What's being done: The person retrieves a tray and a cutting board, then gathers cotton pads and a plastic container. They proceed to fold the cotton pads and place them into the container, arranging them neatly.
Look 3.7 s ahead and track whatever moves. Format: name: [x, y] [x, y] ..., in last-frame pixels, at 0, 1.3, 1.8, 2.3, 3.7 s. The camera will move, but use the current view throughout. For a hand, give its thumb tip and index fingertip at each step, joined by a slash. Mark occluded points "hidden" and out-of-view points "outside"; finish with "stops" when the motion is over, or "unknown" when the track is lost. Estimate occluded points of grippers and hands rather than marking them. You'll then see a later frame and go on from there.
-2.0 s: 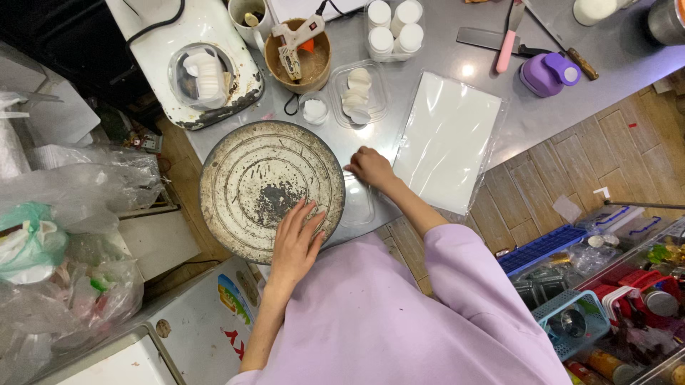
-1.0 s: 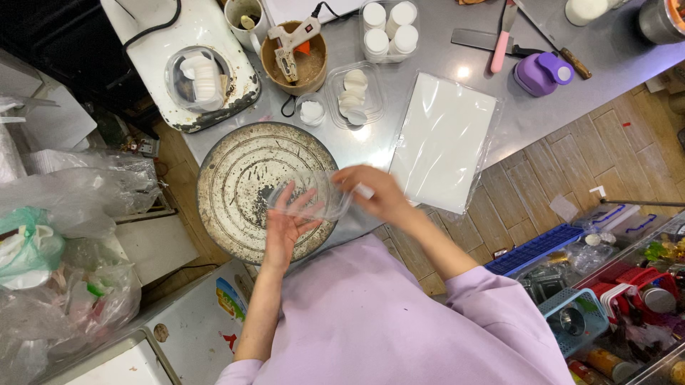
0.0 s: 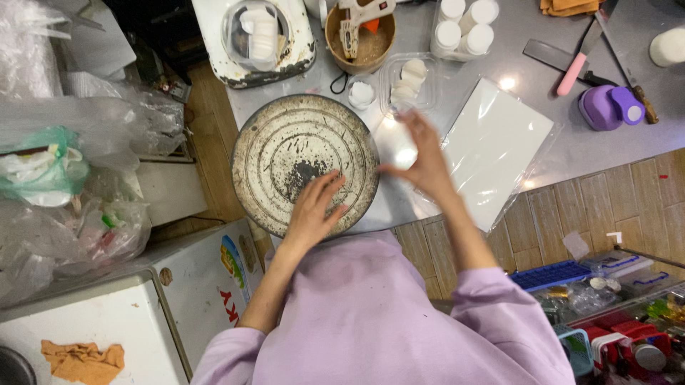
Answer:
clear plastic lid: [394, 144] [404, 157] stops
clear square container of white pads: [409, 83] [410, 82] [408, 87] [404, 100] [407, 89]
left hand: [348, 206]/[344, 175] [339, 201]/[339, 184] [339, 202]/[339, 186] [338, 202]/[338, 187] [320, 172]/[317, 154]
right hand: [379, 173]/[401, 117] [407, 104]/[419, 87] [397, 101]/[402, 78] [388, 108]/[400, 73] [404, 87]/[413, 84]

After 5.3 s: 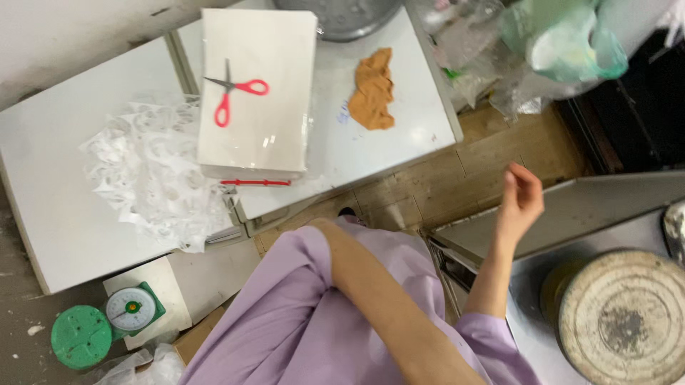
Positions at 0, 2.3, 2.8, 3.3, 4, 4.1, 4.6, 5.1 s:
round gray metal turntable tray: [337, 15] hidden outside outside outside outside outside outside

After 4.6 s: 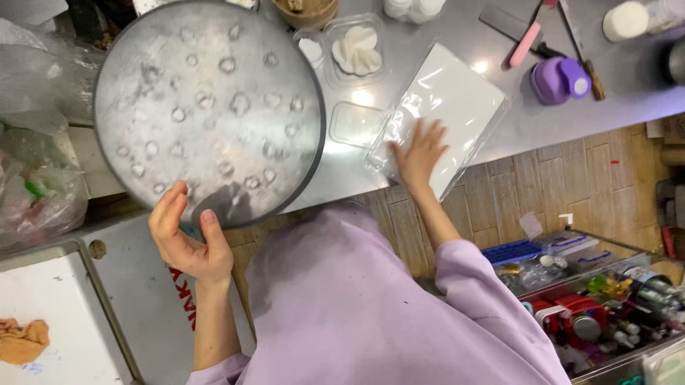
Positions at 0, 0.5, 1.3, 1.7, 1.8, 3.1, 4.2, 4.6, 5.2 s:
clear plastic lid: [356, 124] [356, 124] [356, 124] [367, 130] [369, 131] hidden hidden hidden hidden
plastic-wrapped pack of white sheets: [441, 120] [454, 102] stops
left hand: [204, 206]/[181, 195] [240, 149]/[223, 121] [221, 28]/outside [187, 11]/outside [180, 44]/outside [146, 192]/[111, 160] outside outside outside
right hand: [388, 141]/[424, 116] [426, 107]/[437, 83] [341, 92]/[344, 62] [380, 120]/[378, 105] [389, 118]/[387, 105] [58, 61]/[29, 78] outside outside outside

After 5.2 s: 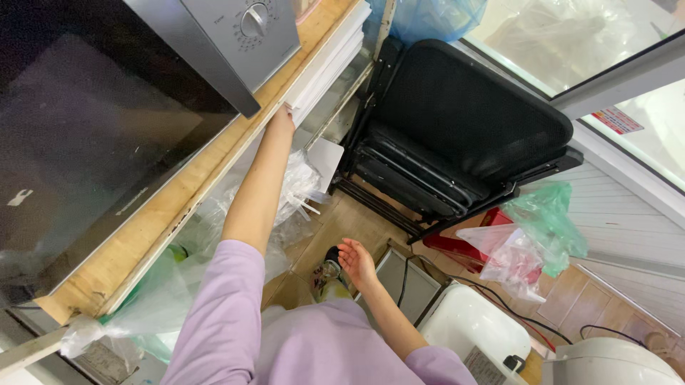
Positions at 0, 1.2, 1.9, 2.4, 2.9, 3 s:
white square board: [330, 66] [332, 84] [338, 120] [419, 163] [293, 227] [239, 254]
left hand: [272, 70]/[284, 72] [311, 119]/[305, 120] [277, 109]/[278, 111] [331, 135]/[305, 112] [233, 275]/[229, 255] [174, 283]/[164, 260]
right hand: [352, 233]/[341, 231] [359, 182]/[348, 177] [346, 148]/[340, 143] [385, 236]/[406, 217] [295, 313]/[308, 274] [279, 341]/[297, 298]

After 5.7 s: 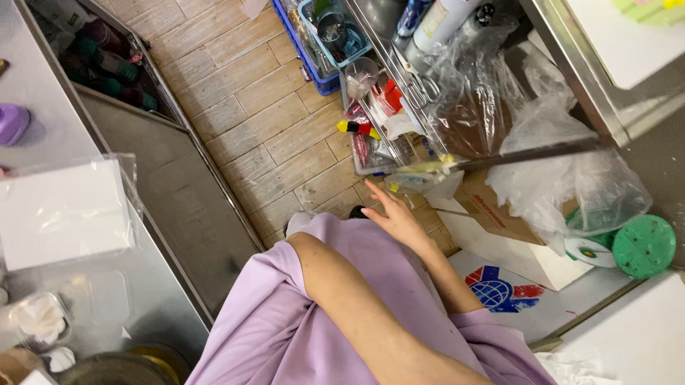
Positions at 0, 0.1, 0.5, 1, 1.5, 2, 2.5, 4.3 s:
right hand: [363, 215]/[367, 181] [360, 210]/[365, 177] [297, 187]/[305, 158] [304, 134]/[310, 122] [294, 112]/[294, 120] [253, 113]/[255, 133] [290, 64]/[298, 59] [299, 45]/[310, 28]

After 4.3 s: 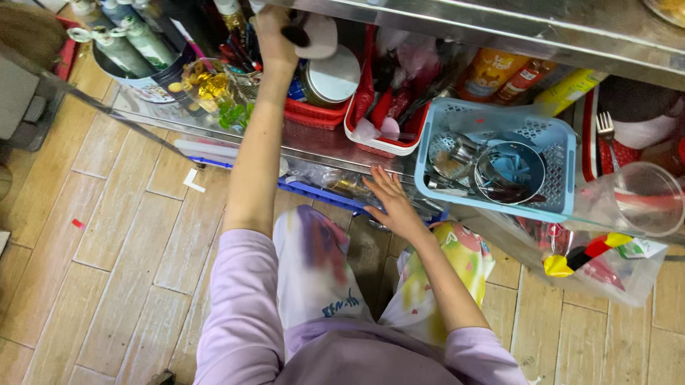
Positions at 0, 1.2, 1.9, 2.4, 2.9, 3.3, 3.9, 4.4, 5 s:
thin white stick tool: hidden hidden [451, 238] [475, 232] [511, 331] [413, 289] hidden hidden hidden
right hand: [366, 209]/[364, 178] [371, 186]/[362, 173] [440, 273]/[464, 280] [475, 284]/[483, 281] [589, 326]/[567, 318] [409, 246]/[403, 242] [401, 209]/[390, 198] [394, 212]/[389, 204] [417, 192]/[413, 177]

